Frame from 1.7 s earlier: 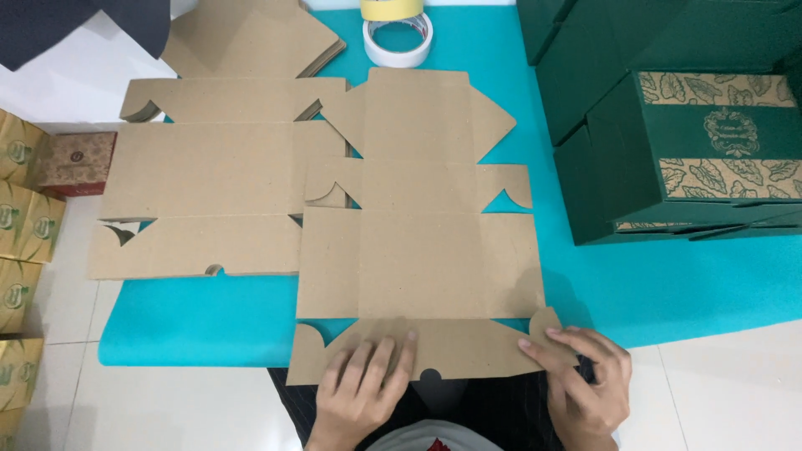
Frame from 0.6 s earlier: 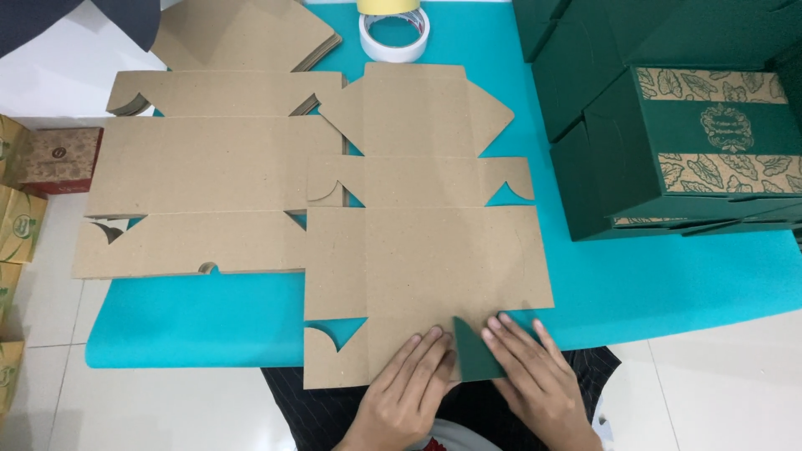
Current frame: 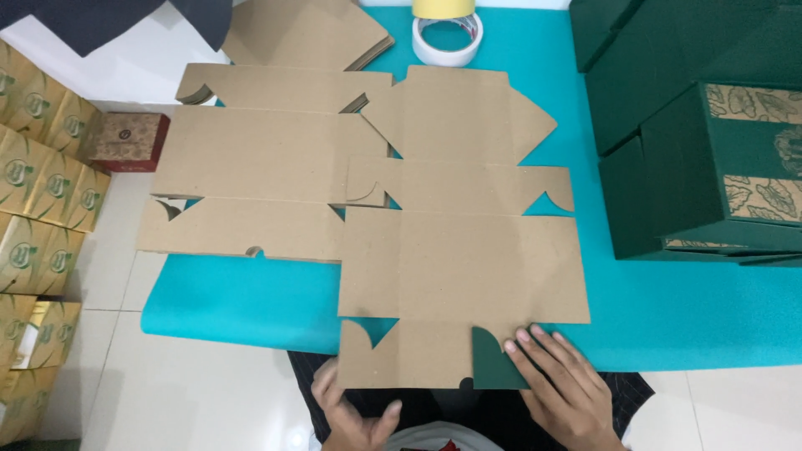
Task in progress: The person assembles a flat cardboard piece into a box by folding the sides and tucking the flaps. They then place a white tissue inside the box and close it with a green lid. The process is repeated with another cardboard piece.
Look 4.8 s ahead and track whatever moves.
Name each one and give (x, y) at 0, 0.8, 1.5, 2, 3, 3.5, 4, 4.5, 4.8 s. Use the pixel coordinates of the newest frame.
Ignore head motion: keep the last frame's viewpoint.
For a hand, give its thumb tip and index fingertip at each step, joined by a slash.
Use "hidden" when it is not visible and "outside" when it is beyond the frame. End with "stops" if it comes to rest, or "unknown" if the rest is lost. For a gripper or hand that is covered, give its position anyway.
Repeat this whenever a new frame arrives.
green and brown cardboard box blank: (460, 233) (463, 232) (447, 269) (431, 288) (404, 239) (405, 234) (416, 231) stops
left hand: (396, 403)/(345, 366) (437, 376)/(444, 342) (395, 395)/(402, 397) (271, 367)/(299, 342) (388, 375)/(391, 333) (371, 350)/(382, 318) (397, 332)/(403, 300) (441, 351)/(449, 317) (461, 355)/(456, 313)
right hand: (519, 382)/(509, 345) (532, 389)/(499, 354) (573, 402)/(537, 357) (466, 431)/(444, 407) (396, 297)/(388, 262) (402, 306)/(406, 202) (481, 366)/(466, 295) (478, 304)/(476, 262) (467, 307)/(479, 229)

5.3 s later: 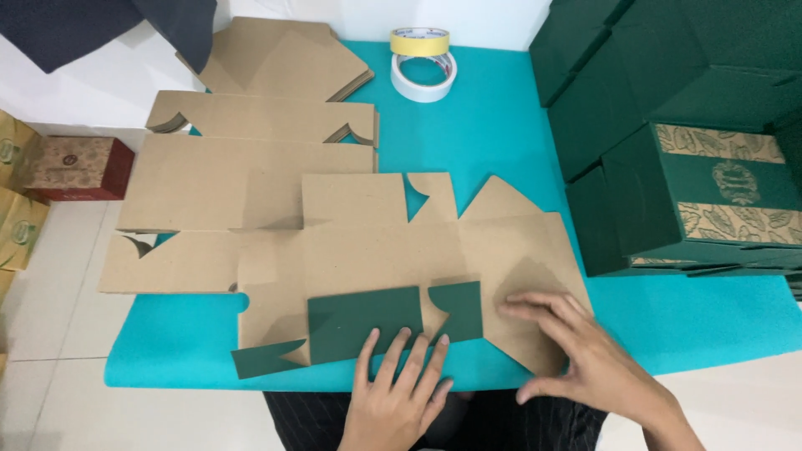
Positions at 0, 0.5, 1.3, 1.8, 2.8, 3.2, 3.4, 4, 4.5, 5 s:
green and brown cardboard box blank: (401, 261) (403, 264) (403, 262) (396, 270) (379, 274) (379, 275) (379, 277) (375, 272) (375, 263) (379, 257)
left hand: (453, 382)/(447, 339) (489, 375)/(483, 324) (485, 367)/(485, 319) (483, 373)/(510, 350) (533, 382)/(540, 358) (534, 379)/(536, 356) (535, 380)/(536, 360) (506, 447)/(495, 379) (428, 361)/(403, 313) (444, 345)/(406, 269)
right hand: (511, 385)/(501, 305) (520, 348)/(520, 330) (544, 310)/(576, 266) (552, 357)/(599, 295) (568, 325)/(565, 285) (544, 348)/(537, 295) (536, 312)/(536, 260) (486, 276)/(478, 193) (488, 279)/(480, 245) (497, 305)/(495, 267)

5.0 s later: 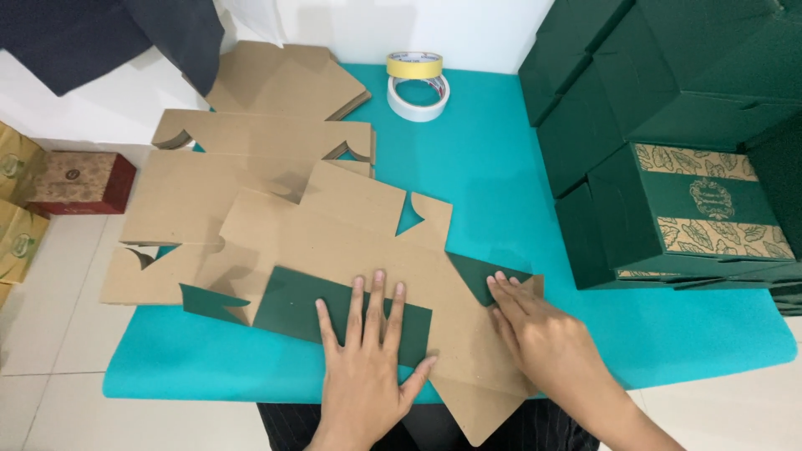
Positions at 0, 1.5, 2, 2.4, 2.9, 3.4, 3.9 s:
left hand: (439, 356)/(402, 281) (439, 358)/(394, 287) (439, 355)/(393, 285) (440, 356)/(394, 287) (439, 358)/(393, 292) (440, 361)/(391, 290) (203, 325)/(163, 301)
right hand: (491, 317)/(488, 279) (396, 308)/(392, 254) (413, 263)/(403, 240) (374, 215)/(375, 169) (322, 280)/(313, 234) (382, 320)/(360, 271) (484, 404)/(464, 388)

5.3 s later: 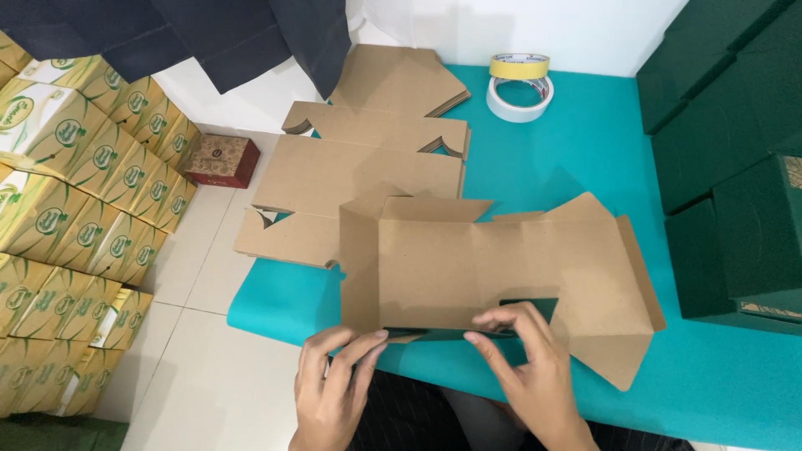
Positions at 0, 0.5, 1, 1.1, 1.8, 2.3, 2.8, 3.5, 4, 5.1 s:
green and brown cardboard box blank: (474, 269) (476, 268) (477, 268) (477, 268) (479, 270) (482, 272) (487, 272) (499, 268) stops
left hand: (380, 344)/(376, 332) (381, 337)/(380, 328) (383, 338)/(382, 327) (381, 337)/(388, 323) (387, 350)/(422, 326) (417, 342)/(419, 320) (410, 335)/(413, 335) (420, 354)/(448, 347) (417, 353)/(447, 348) (410, 352)/(441, 343)
right hand: (473, 334)/(478, 325) (474, 327)/(472, 326) (471, 330)/(466, 324) (470, 332)/(465, 324) (463, 342)/(459, 336) (537, 335)/(563, 299) (548, 354)/(534, 346) (523, 337)/(508, 325) (523, 340)/(508, 332) (524, 342)/(509, 342)

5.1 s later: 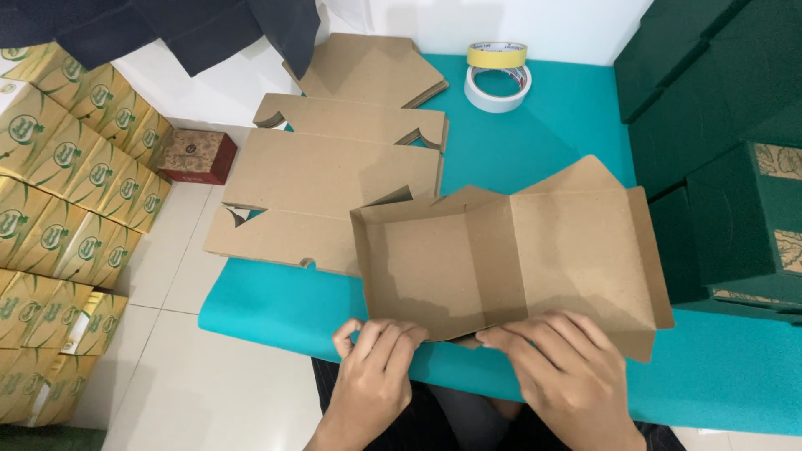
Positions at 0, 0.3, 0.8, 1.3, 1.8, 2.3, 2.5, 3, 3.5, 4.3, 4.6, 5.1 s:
left hand: (387, 349)/(420, 339) (390, 351)/(423, 342) (403, 349)/(432, 340) (405, 350)/(436, 346) (417, 345)/(424, 342) (415, 344)/(426, 339) (403, 350)/(429, 341) (401, 343)/(422, 351) (404, 344)/(423, 352) (415, 345)/(434, 357) (419, 345)/(415, 326) (410, 340)/(403, 336)
right hand: (500, 337)/(486, 337) (505, 328)/(483, 327) (496, 327)/(481, 321) (492, 319)/(474, 318) (501, 331)/(476, 320) (490, 332)/(481, 335) (481, 327)/(491, 321) (474, 328)/(472, 331) (476, 322)/(470, 327) (456, 329)/(463, 334) (486, 325)/(489, 312) (534, 326)/(536, 318)

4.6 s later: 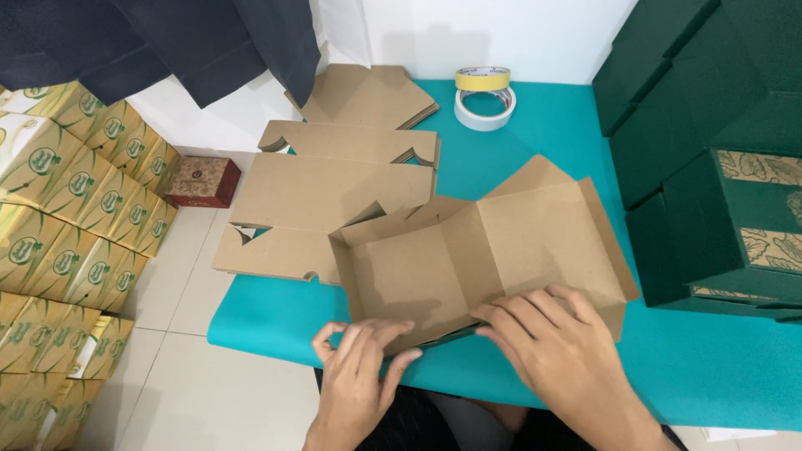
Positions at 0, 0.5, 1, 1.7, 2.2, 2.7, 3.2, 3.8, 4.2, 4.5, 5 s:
green and brown cardboard box blank: (464, 263) (457, 267) (471, 267) (486, 271) (487, 271) (487, 271) (479, 269) (485, 275) (474, 276) (471, 273) (483, 280)
left hand: (417, 348)/(412, 330) (408, 345)/(402, 342) (424, 349)/(431, 345) (439, 357)/(433, 343) (433, 354)/(438, 354) (437, 357)/(448, 352) (444, 359)/(446, 343) (353, 364)/(357, 335) (426, 368)/(429, 349) (461, 347)/(459, 321) (500, 355)/(483, 342)
right hand: (479, 326)/(481, 314) (526, 328)/(527, 320) (509, 331)/(504, 329) (512, 335)/(519, 330) (499, 334)/(503, 332) (497, 333)/(499, 329) (489, 343)/(462, 330) (532, 342)/(519, 332) (556, 266)/(520, 263) (536, 361)/(530, 335) (562, 377)/(573, 381)

